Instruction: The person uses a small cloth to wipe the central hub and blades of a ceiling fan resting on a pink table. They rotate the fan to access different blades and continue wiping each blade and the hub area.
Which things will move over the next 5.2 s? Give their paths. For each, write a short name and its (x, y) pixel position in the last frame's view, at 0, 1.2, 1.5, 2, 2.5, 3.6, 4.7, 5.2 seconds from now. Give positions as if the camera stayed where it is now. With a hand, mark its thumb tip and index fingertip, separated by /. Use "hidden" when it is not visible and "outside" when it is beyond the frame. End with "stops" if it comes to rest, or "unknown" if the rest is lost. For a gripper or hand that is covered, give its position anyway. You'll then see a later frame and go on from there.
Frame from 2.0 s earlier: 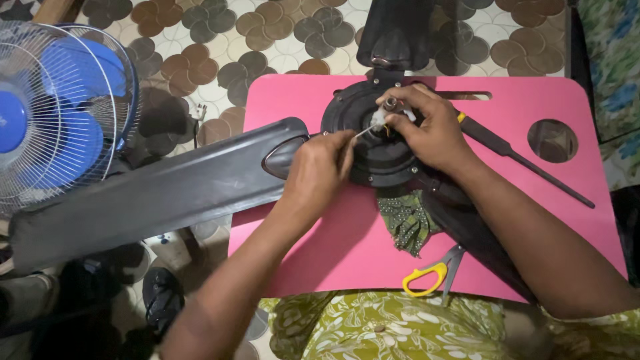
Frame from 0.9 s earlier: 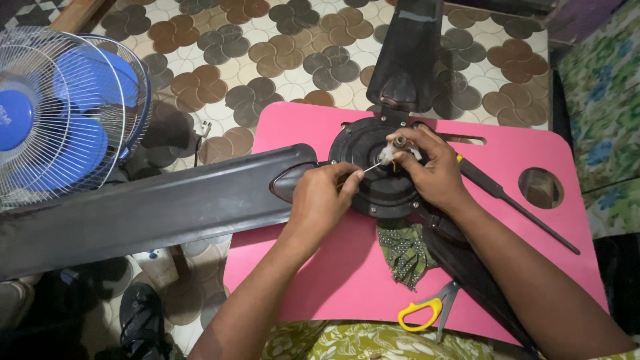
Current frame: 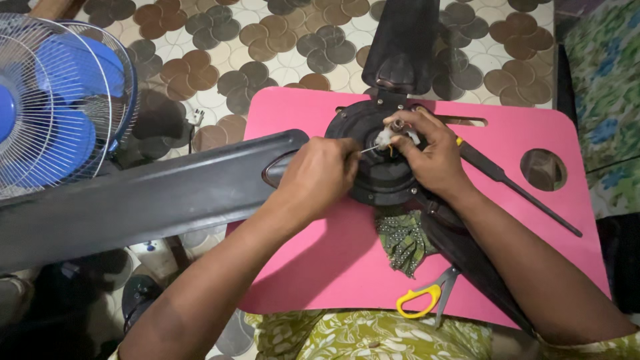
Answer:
thin metal rod: (354, 154) (353, 158) (355, 157) (353, 164) (356, 160) (347, 179) (358, 160) (352, 164)
left hand: (353, 157)/(355, 151) (354, 159)/(355, 163) (346, 172)/(356, 151) (352, 161)/(364, 175) (352, 168)/(355, 166) (357, 162)/(369, 176) (360, 163)/(362, 152) (355, 158)/(360, 173)

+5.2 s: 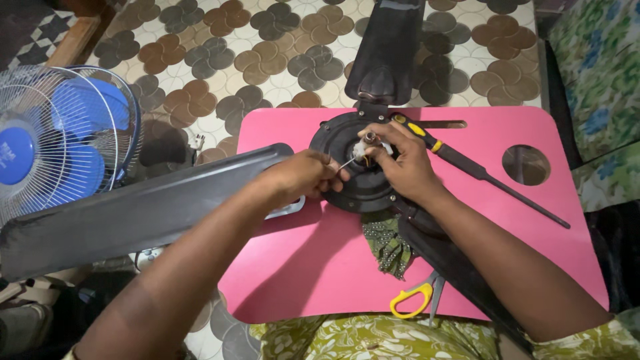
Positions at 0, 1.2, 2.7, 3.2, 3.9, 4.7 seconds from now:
thin metal rod: (335, 172) (334, 164) (326, 169) (319, 181) (328, 163) (325, 164)
left hand: (336, 166)/(344, 180) (335, 166)/(327, 168) (326, 161)/(333, 178) (333, 176)/(336, 182) (320, 173)/(327, 151) (324, 165)/(322, 168)

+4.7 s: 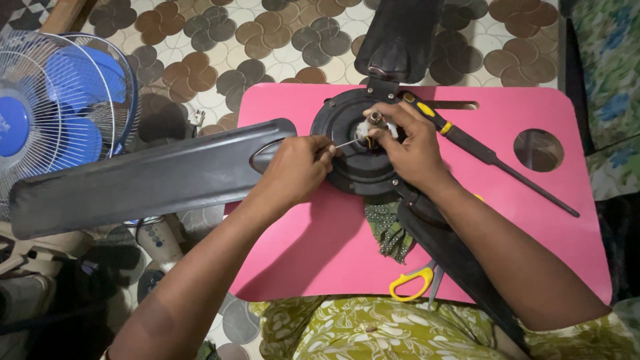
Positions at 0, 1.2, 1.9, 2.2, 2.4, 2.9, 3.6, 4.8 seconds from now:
thin metal rod: (333, 148) (332, 151) (333, 151) (334, 146) (332, 149) (336, 147) (336, 145) (375, 199)
black ceiling fan: (364, 142) (364, 142) (363, 143) (365, 143) (363, 142) (362, 143) (370, 143) (365, 160)
left hand: (332, 149)/(329, 153) (330, 152)/(330, 155) (335, 153)/(331, 156) (337, 148)/(328, 149) (336, 148)/(330, 145) (334, 145)/(324, 156) (341, 139)/(337, 153) (399, 220)/(392, 191)
right hand: (371, 131)/(371, 111) (371, 133)/(370, 113) (370, 131)/(370, 112) (371, 132)/(370, 113) (371, 133)/(370, 113) (371, 131)/(371, 110) (373, 130)/(373, 111) (345, 218)/(335, 211)

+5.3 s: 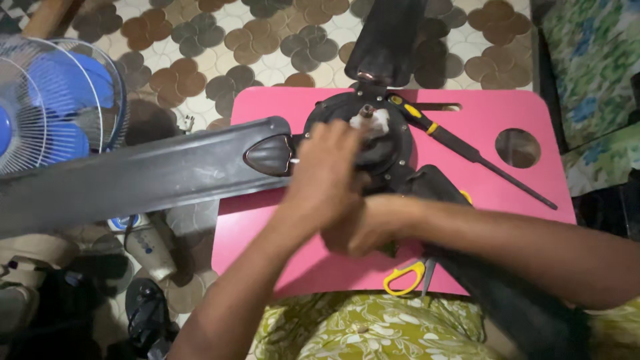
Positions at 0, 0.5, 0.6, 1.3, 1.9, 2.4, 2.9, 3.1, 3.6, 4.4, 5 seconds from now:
thin metal rod: (325, 161) (308, 143) (309, 143) (307, 140) (308, 135) (311, 139) (310, 140) (314, 139) (319, 134) (322, 140) (323, 138)
black ceiling fan: (360, 138) (320, 126) (316, 125) (306, 120) (309, 121) (316, 117) (329, 117) (335, 117) (342, 118) (353, 121) (349, 119)
left hand: (358, 180)/(358, 129) (311, 149)/(313, 136) (309, 147)/(311, 136) (309, 144)/(310, 136) (308, 144)/(310, 129) (313, 143)/(308, 142) (311, 142)/(307, 143) (314, 142)/(308, 140) (314, 139)/(317, 129) (326, 138)/(332, 149) (315, 151)/(322, 129)
right hand: (344, 224)/(330, 218) (352, 115)/(347, 92) (354, 114)/(350, 90) (351, 106)/(342, 106) (351, 107)/(341, 108) (350, 108)/(343, 108) (350, 113)/(343, 110) (350, 111)/(343, 109) (349, 113)/(344, 108) (352, 117)/(347, 111) (347, 119)/(342, 112)

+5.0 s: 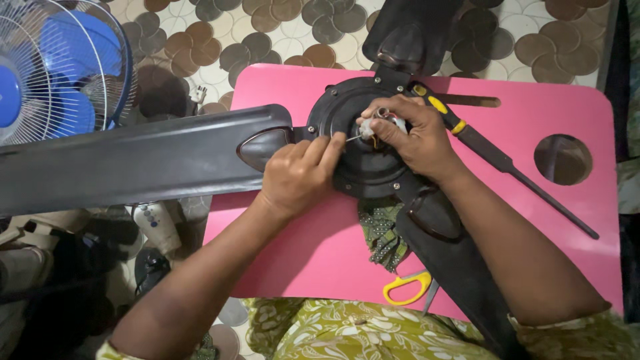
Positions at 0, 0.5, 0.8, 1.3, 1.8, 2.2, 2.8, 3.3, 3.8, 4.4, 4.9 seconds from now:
thin metal rod: (340, 142) (330, 145) (335, 148) (336, 145) (349, 136) (339, 139) (344, 140) (348, 136) (351, 137) (326, 156) (340, 142)
left hand: (330, 154)/(340, 131) (337, 137)/(336, 160) (343, 152)/(352, 166) (348, 146)/(350, 157) (334, 150)/(347, 129) (333, 148)/(337, 139) (338, 148)/(344, 143) (337, 151)/(339, 146) (346, 151)/(354, 130) (348, 152)/(353, 166) (348, 146)/(346, 159)

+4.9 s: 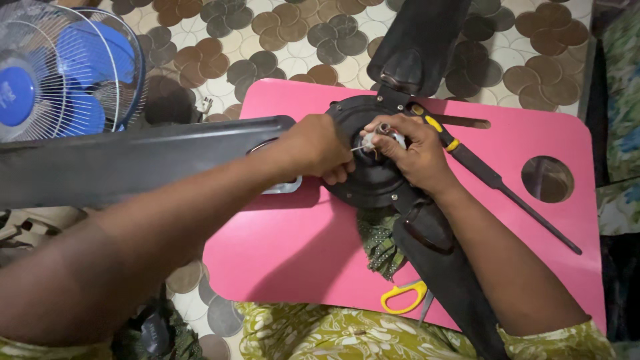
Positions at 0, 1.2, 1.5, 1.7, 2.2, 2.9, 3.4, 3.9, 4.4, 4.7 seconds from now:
thin metal rod: (342, 153) (337, 201) (348, 204) (412, 189) (405, 186) (393, 191) (397, 186) (486, 167) (435, 187) (434, 183)
black ceiling fan: (374, 151) (377, 171) (377, 171) (377, 171) (366, 161) (363, 161) (363, 161) (363, 158) (366, 155) (367, 155)
left hand: (349, 156)/(347, 169) (342, 214)/(352, 201) (355, 217)/(367, 198) (369, 201)/(371, 162) (365, 173)/(367, 115) (373, 174)/(374, 123) (372, 169)/(373, 125) (378, 165)/(369, 121) (370, 159)/(370, 123) (370, 157)/(371, 121)
right hand: (373, 138)/(369, 129) (402, 142)/(407, 116) (365, 234)/(359, 218) (426, 194)/(418, 186) (394, 184)/(402, 169) (388, 167)/(388, 158) (390, 160)/(388, 148) (483, 127)/(435, 146) (415, 183)/(418, 176) (416, 176)/(424, 175)

